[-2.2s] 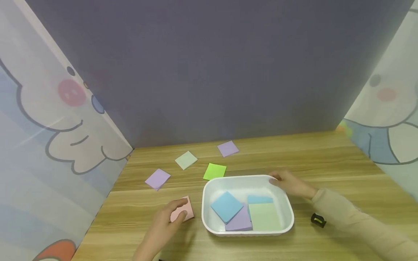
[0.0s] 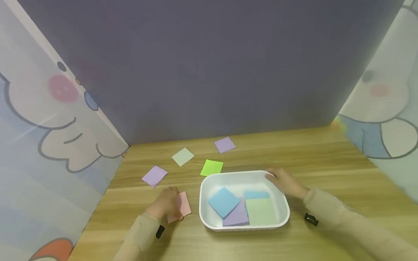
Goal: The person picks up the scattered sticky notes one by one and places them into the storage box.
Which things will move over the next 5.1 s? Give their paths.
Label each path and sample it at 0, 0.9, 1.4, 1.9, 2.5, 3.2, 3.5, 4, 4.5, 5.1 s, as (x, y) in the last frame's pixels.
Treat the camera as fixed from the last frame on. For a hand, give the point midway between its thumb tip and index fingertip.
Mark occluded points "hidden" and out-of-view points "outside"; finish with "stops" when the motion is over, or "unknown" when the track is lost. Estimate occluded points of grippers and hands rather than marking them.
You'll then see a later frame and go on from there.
pink sticky note pad: (180, 207) (178, 208) (177, 209) (174, 209) (174, 209) (174, 204) (175, 200) (176, 190) (180, 187) (192, 190)
left hand: (177, 212) (176, 212) (174, 208) (170, 208) (169, 207) (169, 201) (169, 196) (168, 188) (173, 185) (186, 187)

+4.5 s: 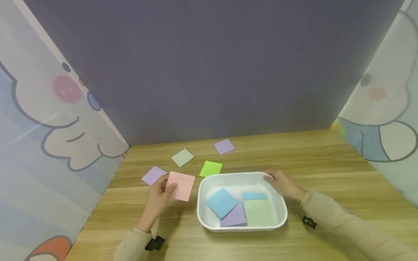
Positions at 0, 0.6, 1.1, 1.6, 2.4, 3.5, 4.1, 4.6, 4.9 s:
pink sticky note pad: (180, 186) (191, 189) (200, 188) (210, 189) (226, 195) (241, 205) (243, 208) stops
left hand: (172, 184) (185, 186) (195, 185) (205, 186) (226, 192) (244, 202) (246, 206) (242, 208) (242, 208)

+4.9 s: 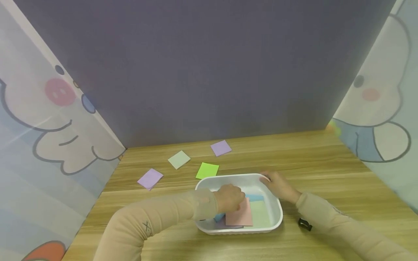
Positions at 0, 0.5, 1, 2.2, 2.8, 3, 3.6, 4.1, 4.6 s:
left hand: (239, 210) (239, 211) (233, 213) (224, 195) (190, 175) (180, 169) (160, 166) (152, 171) (149, 182)

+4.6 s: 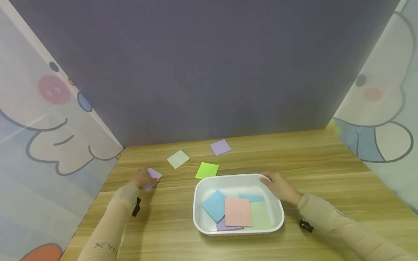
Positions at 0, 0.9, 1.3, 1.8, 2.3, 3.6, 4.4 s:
purple sticky note pad: (151, 178) (151, 179) (150, 179) (149, 180) (151, 180) (159, 176) (165, 173)
left hand: (148, 182) (145, 182) (146, 183) (144, 181) (143, 177) (149, 174) (157, 170)

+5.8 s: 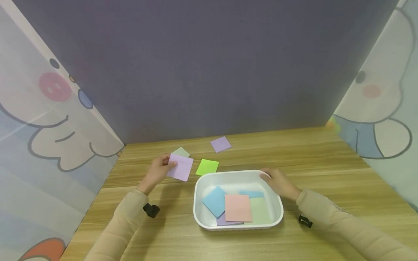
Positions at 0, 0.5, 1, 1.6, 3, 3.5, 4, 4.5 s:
purple sticky note pad: (180, 167) (191, 170) (202, 178) (215, 189) (211, 205) stops
left hand: (173, 163) (185, 165) (199, 172) (214, 184) (216, 200) stops

